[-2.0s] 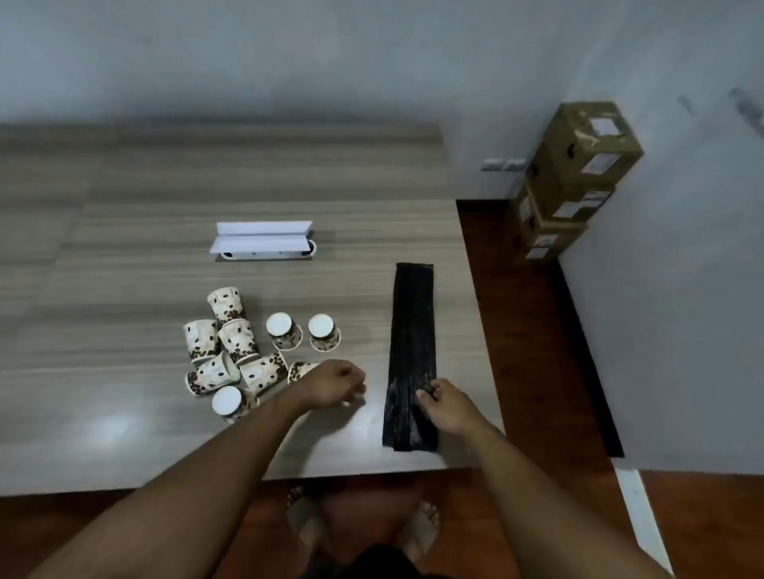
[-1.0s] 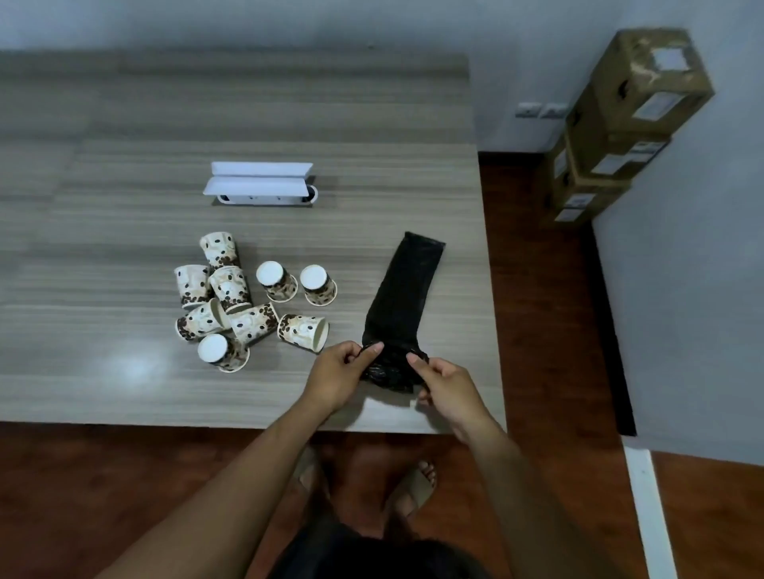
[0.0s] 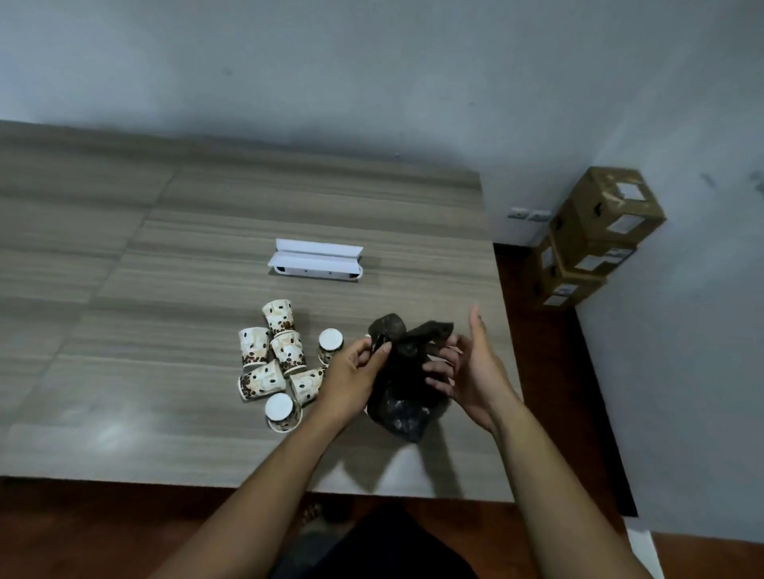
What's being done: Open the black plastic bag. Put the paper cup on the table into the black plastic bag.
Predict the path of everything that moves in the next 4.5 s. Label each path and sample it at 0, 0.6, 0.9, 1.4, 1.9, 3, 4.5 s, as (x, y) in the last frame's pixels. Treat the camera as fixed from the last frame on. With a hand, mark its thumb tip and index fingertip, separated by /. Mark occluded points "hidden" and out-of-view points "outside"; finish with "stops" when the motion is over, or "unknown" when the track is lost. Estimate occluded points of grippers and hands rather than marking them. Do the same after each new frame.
black plastic bag: (407, 376) (386, 344) (406, 347) (407, 388) (382, 404) (365, 438) (448, 433)
patterned paper cup: (283, 412) (283, 412) (283, 412) (283, 412) (283, 412) (369, 392) hidden
left hand: (387, 350)/(390, 357) (315, 294)/(317, 313) (320, 330)/(307, 296) (363, 343)/(377, 337) (317, 344)/(324, 329) (350, 395)/(346, 357) (348, 420)/(363, 389)
right hand: (468, 308)/(426, 339) (479, 341)/(468, 342) (498, 337)/(484, 332) (449, 326)/(448, 345) (455, 384)/(447, 383) (413, 363)/(400, 364) (487, 391)/(475, 403)

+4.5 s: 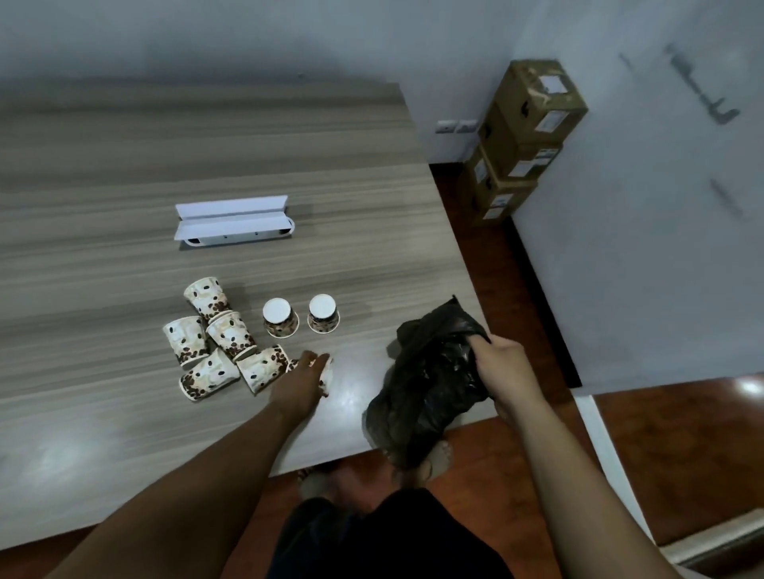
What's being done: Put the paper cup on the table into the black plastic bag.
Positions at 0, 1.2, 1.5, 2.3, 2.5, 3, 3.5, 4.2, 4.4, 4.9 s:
black plastic bag: (427, 382) (371, 371) (375, 345) (358, 364) (362, 362) (372, 360) (379, 357) (383, 344) (397, 334) (419, 313)
patterned paper cup: (313, 374) (362, 327) (346, 358) (321, 385) (323, 385) (328, 386) hidden hidden hidden hidden
patterned paper cup: (263, 368) (263, 368) (263, 368) (286, 364) (325, 377) (357, 373) (369, 376) hidden hidden hidden
left hand: (319, 390)/(327, 355) (363, 332)/(364, 334) (326, 346)/(332, 345) (266, 373)/(278, 375) (304, 381)/(315, 385) (301, 359)/(314, 372) (310, 338)/(326, 348) (293, 306)/(305, 328) (294, 307)/(303, 330) (334, 327)/(328, 301)
right hand: (461, 332)/(451, 347) (388, 311)/(378, 347) (404, 304)/(393, 316) (407, 326)/(395, 322) (401, 324)/(387, 316) (394, 300)/(375, 317) (443, 282)/(422, 305) (476, 281)/(463, 287) (478, 267)/(461, 279) (462, 263)/(445, 277)

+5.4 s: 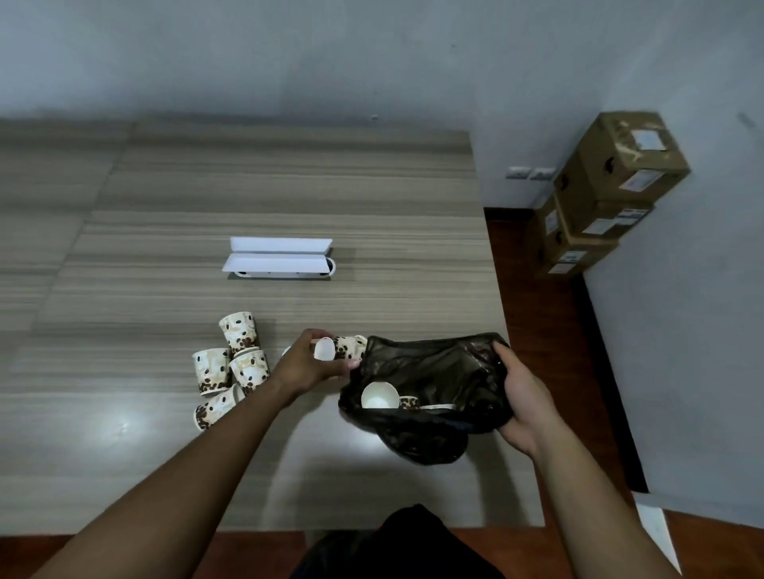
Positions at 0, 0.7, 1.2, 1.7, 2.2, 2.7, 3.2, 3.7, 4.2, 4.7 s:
black plastic bag: (426, 394) (400, 387) (372, 383) (370, 390) (345, 380) (339, 392) (337, 401) (333, 402) (327, 414) (345, 385)
patterned paper cup: (340, 350) (396, 379) (376, 380) (373, 386) hidden hidden hidden hidden hidden hidden
patterned paper cup: (296, 363) (296, 363) (302, 362) (329, 346) (360, 377) (344, 389) (336, 391) hidden hidden hidden
patterned paper cup: (217, 408) (217, 408) (217, 408) (217, 408) (217, 408) (226, 414) (234, 420) (308, 393) (340, 404) (347, 390)
left hand: (358, 364)/(334, 339) (392, 372)/(394, 384) (301, 376)/(305, 349) (303, 328)/(313, 339) (356, 381)/(343, 371) (236, 393)/(228, 382) (233, 442)/(217, 408) (288, 400)/(299, 385) (330, 418)/(338, 391) (273, 340)/(276, 334)
right hand: (490, 342)/(467, 352) (444, 329)/(425, 341) (423, 333)/(401, 342) (415, 339)/(397, 348) (404, 343)/(382, 345) (399, 353)/(382, 356) (394, 370)/(378, 372) (383, 366)/(369, 370) (382, 362)/(366, 367) (403, 338)/(385, 342)

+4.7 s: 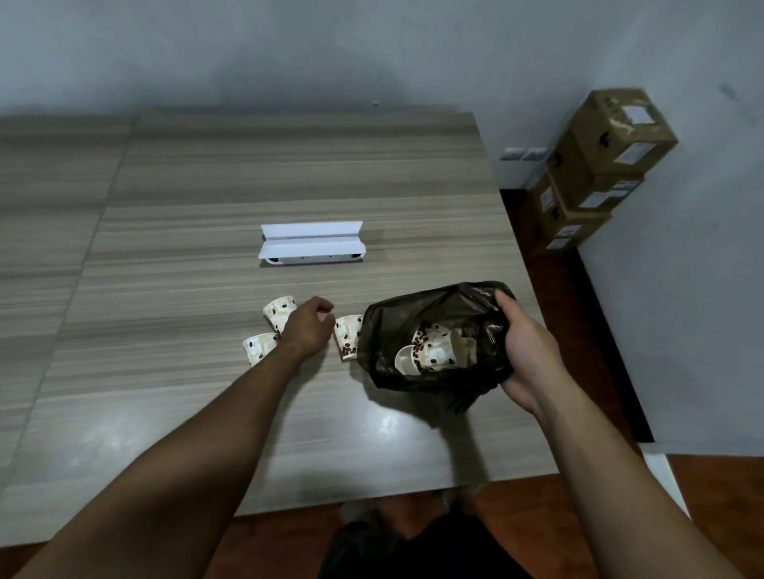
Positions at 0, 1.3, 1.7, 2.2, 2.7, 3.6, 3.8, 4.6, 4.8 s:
black plastic bag: (436, 343) (429, 345) (410, 347) (391, 344) (395, 346) (400, 315) (398, 305) stops
patterned paper cup: (349, 337) (424, 334) (405, 334) (378, 334) (386, 336) hidden hidden hidden hidden
patterned paper cup: (259, 347) (259, 347) (259, 347) (266, 366) (290, 336) (390, 334) (392, 316) (384, 326) (383, 321)
patterned paper cup: (279, 313) (279, 313) (279, 313) (279, 313) (279, 313) (279, 313) (279, 313) (338, 270) (392, 271)
left hand: (332, 317)/(332, 312) (412, 339)/(410, 332) (300, 310)/(309, 327) (268, 364)/(266, 348) (268, 352)/(272, 337) (319, 264)/(335, 269) (286, 283)/(290, 274) (314, 287)/(324, 273) (365, 287)/(378, 287)
right hand: (493, 292)/(470, 300) (483, 276)/(458, 288) (464, 273)/(439, 285) (445, 270)/(423, 285) (441, 276)/(420, 292) (446, 241)/(423, 254) (442, 240)/(421, 253) (435, 235)/(416, 250) (432, 233)/(415, 248)

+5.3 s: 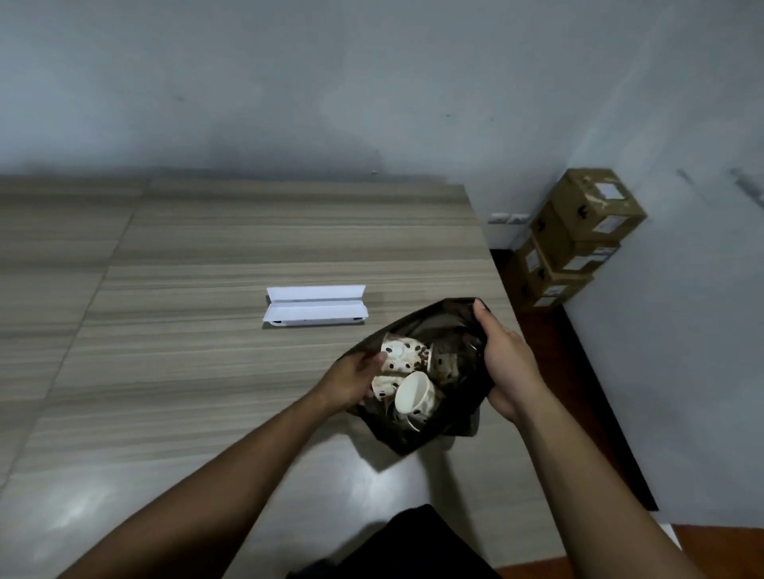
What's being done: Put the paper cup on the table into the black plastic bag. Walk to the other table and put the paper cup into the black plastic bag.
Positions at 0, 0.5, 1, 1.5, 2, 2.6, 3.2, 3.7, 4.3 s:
black plastic bag: (420, 380) (439, 383) (415, 394) (443, 453) outside outside hidden hidden hidden
left hand: (384, 352)/(384, 364) (356, 367)/(313, 382) (290, 411)/(299, 376) (288, 505)/(295, 458) outside unknown
right hand: (473, 303)/(450, 315) (552, 305)/(525, 312) (509, 328)/(486, 336) (502, 341)/(476, 349) (420, 431)/(396, 440) outside unknown

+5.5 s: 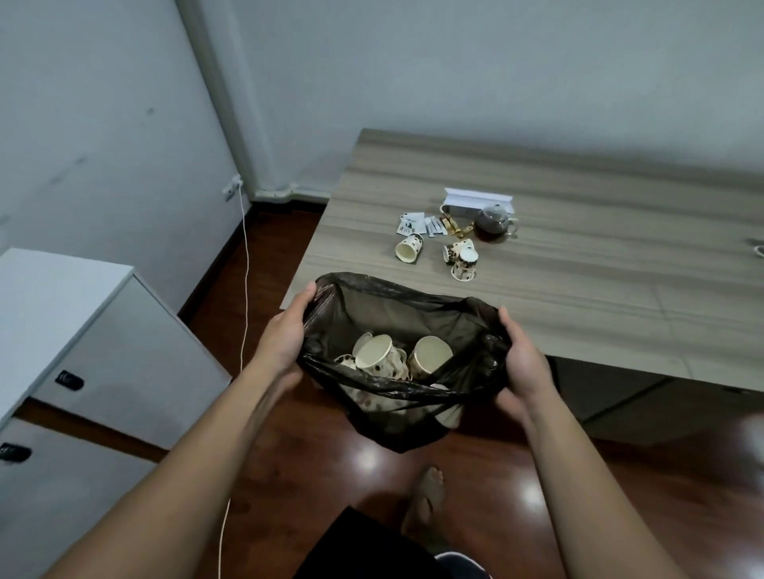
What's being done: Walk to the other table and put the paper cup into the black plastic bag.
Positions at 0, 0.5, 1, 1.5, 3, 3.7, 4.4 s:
black plastic bag: (402, 361) (405, 262) (375, 223) (363, 227) (364, 207) (380, 182) (392, 186)
patterned paper cup: (409, 248) (409, 248) (409, 248) (409, 248) (357, 211) (386, 193) (398, 192)
left hand: (319, 287)/(335, 301) (343, 209)/(359, 232) (326, 176)/(346, 194) (324, 173)/(336, 192) (346, 166)/(356, 178) (367, 143)/(376, 159) (378, 149)/(386, 162)
right hand: (494, 310)/(464, 317) (462, 226)/(443, 237) (431, 209)/(422, 219) (421, 228)/(416, 239) (359, 209)/(366, 208) (423, 203)/(425, 210) (447, 236)/(461, 241)

